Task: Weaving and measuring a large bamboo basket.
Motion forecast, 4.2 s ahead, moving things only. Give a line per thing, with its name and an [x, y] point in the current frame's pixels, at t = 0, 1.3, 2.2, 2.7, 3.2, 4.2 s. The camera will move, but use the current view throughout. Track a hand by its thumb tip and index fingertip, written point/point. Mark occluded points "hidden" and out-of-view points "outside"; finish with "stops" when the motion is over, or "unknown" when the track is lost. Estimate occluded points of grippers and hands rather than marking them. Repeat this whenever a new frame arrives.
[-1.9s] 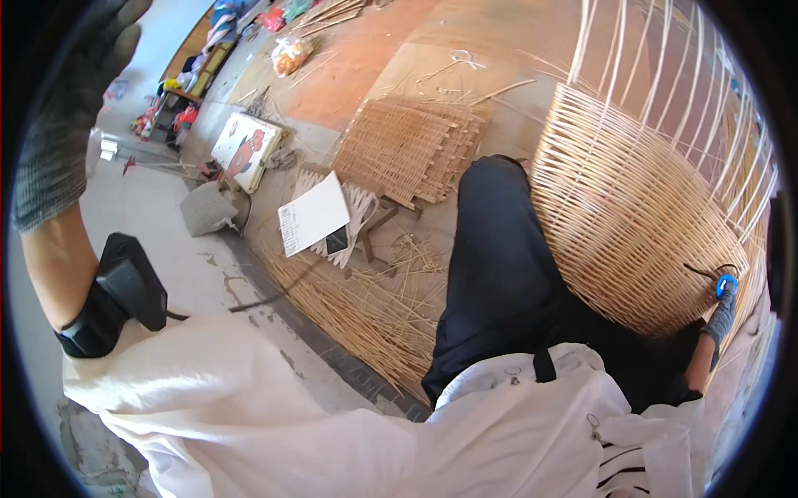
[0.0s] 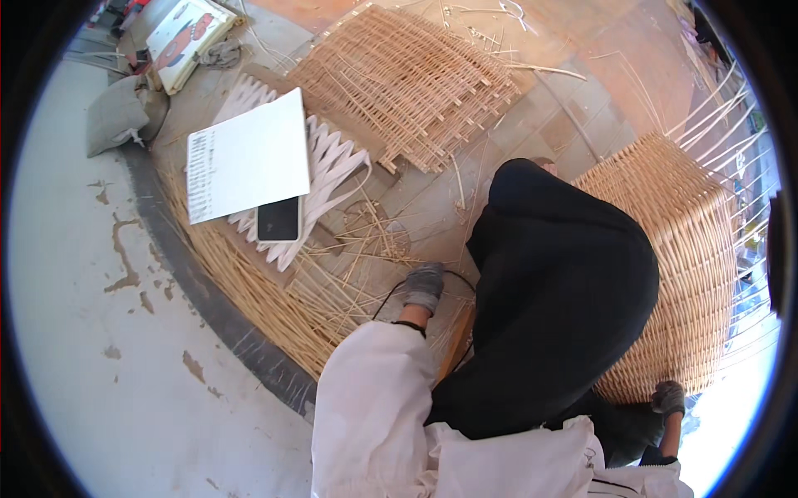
large woven bamboo basket: [673, 261] [688, 224] [688, 326] stops
pink binder clip: hidden [432, 256] [520, 417] [607, 427] [667, 388] [602, 378]
left hand: [444, 286]/[441, 274] [393, 232]/[396, 222] [533, 482]/[568, 447] [551, 414]/[538, 402] [531, 446]/[524, 437] outside/[492, 488]
right hand: [655, 402]/[655, 404] [653, 369]/[650, 367] [507, 357]/[496, 361] [577, 427]/[580, 397] [649, 324]/[625, 307] [574, 345]/[556, 314]

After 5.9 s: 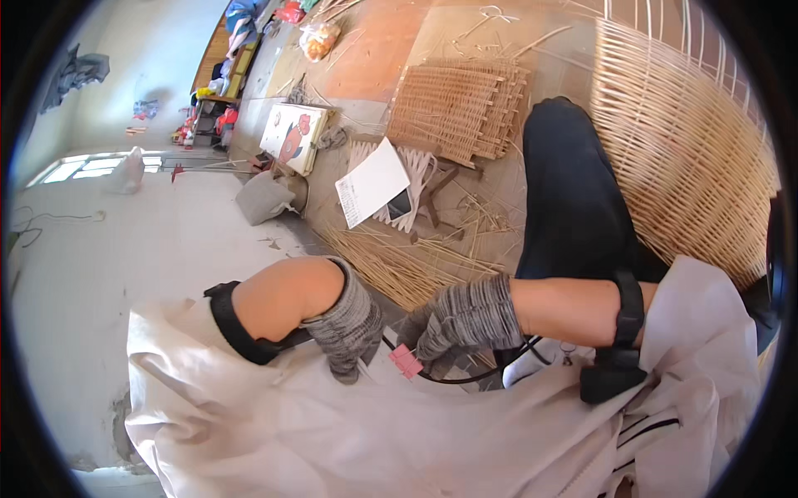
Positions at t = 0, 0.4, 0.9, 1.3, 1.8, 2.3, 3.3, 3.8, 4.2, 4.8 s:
large woven bamboo basket: [680, 149] [680, 149] [680, 149] [680, 149] [708, 173] [704, 133] [674, 135] [665, 129] [688, 134] hidden
pink binder clip: [405, 361] [411, 374] [406, 392] [406, 392] hidden hidden hidden hidden hidden hidden
left hand: [369, 384]/[387, 383] [357, 379]/[373, 378] [346, 369]/[366, 371] [329, 351]/[352, 350] [721, 107]/[723, 80] unknown
right hand: [419, 361]/[402, 353] [426, 361]/[424, 350] [419, 379]/[432, 360] [469, 377]/[449, 351] [755, 259]/[765, 256] [746, 240]/[759, 239] unknown

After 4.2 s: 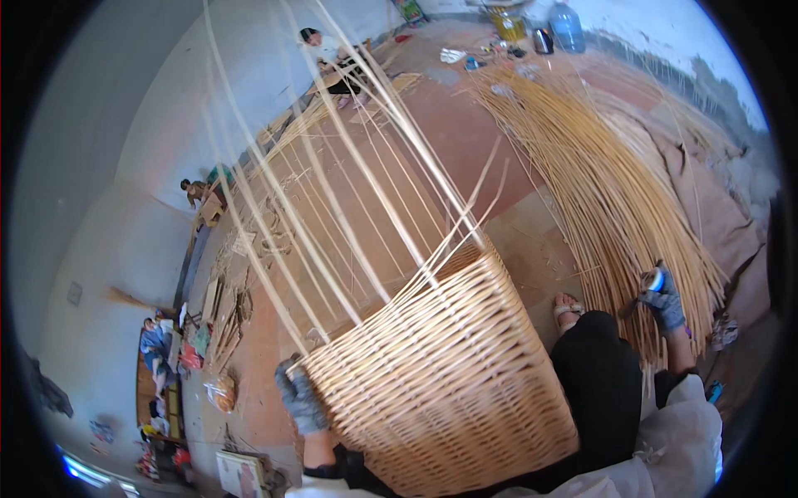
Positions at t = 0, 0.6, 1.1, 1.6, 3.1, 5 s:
large woven bamboo basket: [443, 373] [406, 379] [437, 364] [444, 356] stops
blue and white tape measure: [653, 281] [489, 468] outside [476, 494] outside [541, 481]
left hand: [297, 371]/[294, 363] [471, 452]/[473, 436] [329, 286]/[326, 280] [339, 293]/[334, 278] [306, 322]/[301, 307] [330, 256]/[329, 235]
right hand: [642, 298]/[649, 269] [476, 492]/[493, 449] [483, 469]/[480, 467] [469, 469]/[465, 470] [437, 486]/[437, 489] [529, 454]/[522, 453]

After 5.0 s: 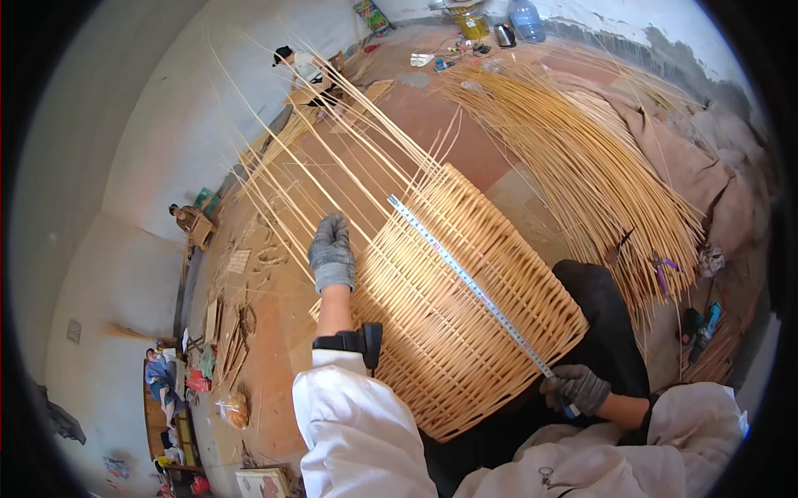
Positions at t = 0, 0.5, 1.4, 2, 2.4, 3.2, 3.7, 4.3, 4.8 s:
blue and white tape measure: [569, 407] [523, 436] [469, 456] [512, 447] [504, 444] [541, 415] [550, 414] [526, 433] [543, 418]
left hand: [342, 231]/[339, 213] [317, 302]/[314, 291] [311, 278]/[318, 269] [318, 298]/[320, 287] [351, 263]/[345, 254] [349, 245]/[332, 256] [348, 248]/[334, 250] [346, 238]/[345, 236] [353, 235]/[346, 223]
right hand: [551, 383]/[544, 387] [490, 422]/[492, 428] [451, 433]/[449, 428] [487, 420]/[487, 426] [484, 423]/[484, 424] [531, 386]/[523, 391] [532, 390]/[524, 398] [506, 406]/[497, 407] [522, 388]/[517, 395]

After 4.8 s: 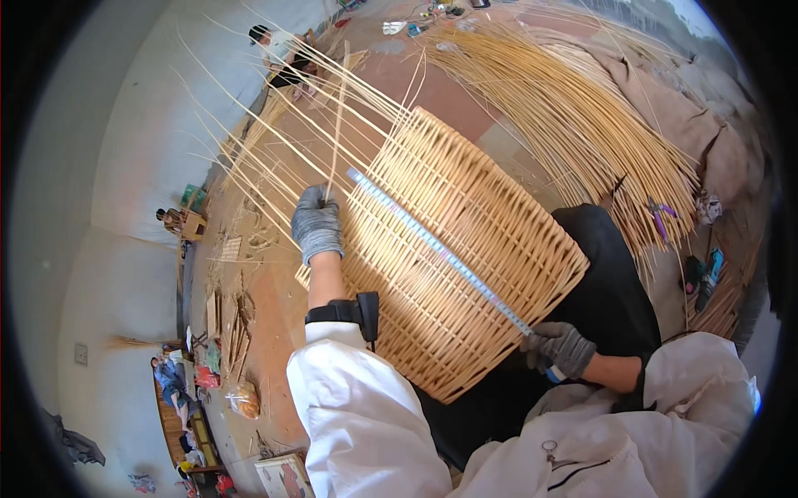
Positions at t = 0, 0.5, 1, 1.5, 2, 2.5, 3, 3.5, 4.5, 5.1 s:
large woven bamboo basket: [443, 255] [452, 256] [445, 257] [458, 256] [453, 250] [461, 273] [476, 272] [489, 268] stops
blue and white tape measure: [554, 371] [558, 376] [573, 352] [595, 342] [614, 342] [588, 353] [622, 320] [515, 178] [496, 89] hidden
left hand: [335, 197]/[327, 187] [352, 185]/[345, 174] [342, 171]/[340, 163] [374, 153]/[360, 164] [389, 150]/[372, 136] [381, 140]/[371, 135] [413, 155]/[402, 148] [438, 161]/[426, 159] stops
right hand: [529, 341]/[524, 349] [533, 344]/[524, 348] [561, 313]/[553, 324] [580, 305]/[572, 317] [588, 310]/[582, 321] [576, 313]/[566, 315] [630, 276]/[625, 280] [469, 134]/[469, 138] [466, 132]/[461, 125] [519, 69]/[523, 63]

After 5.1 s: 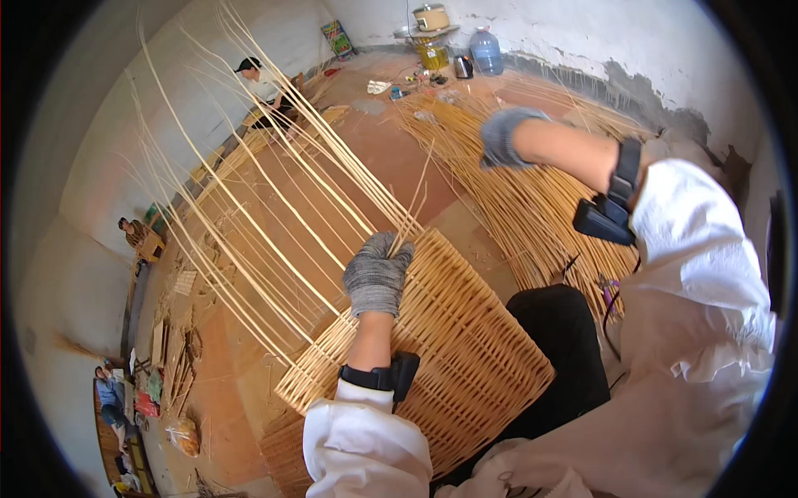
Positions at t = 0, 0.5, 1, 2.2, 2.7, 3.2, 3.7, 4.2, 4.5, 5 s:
large woven bamboo basket: [443, 355] [446, 348] [445, 350] [446, 354] [440, 350] [370, 364] [391, 333] [398, 344] [387, 342] [423, 332]
blue and white tape measure: hidden hidden hidden hidden hidden [559, 364] [508, 424] [508, 394] [463, 416] [513, 399]
left hand: [412, 247]/[396, 243] [413, 240]/[396, 240] [407, 240]/[397, 243] [402, 264]/[400, 245] [423, 256]/[404, 241] [400, 249]/[369, 246] [297, 366]/[277, 358] [323, 386]/[302, 376] [441, 403]/[439, 394] [323, 354]/[317, 344]
right hand: [497, 168]/[501, 162] [444, 235]/[423, 224] [441, 237]/[421, 234] [433, 240]/[425, 237] [441, 224]/[428, 217] [515, 348]/[515, 346] [472, 397]/[478, 401] [462, 372]/[455, 368] [408, 386]/[412, 354] [477, 384]/[474, 385]

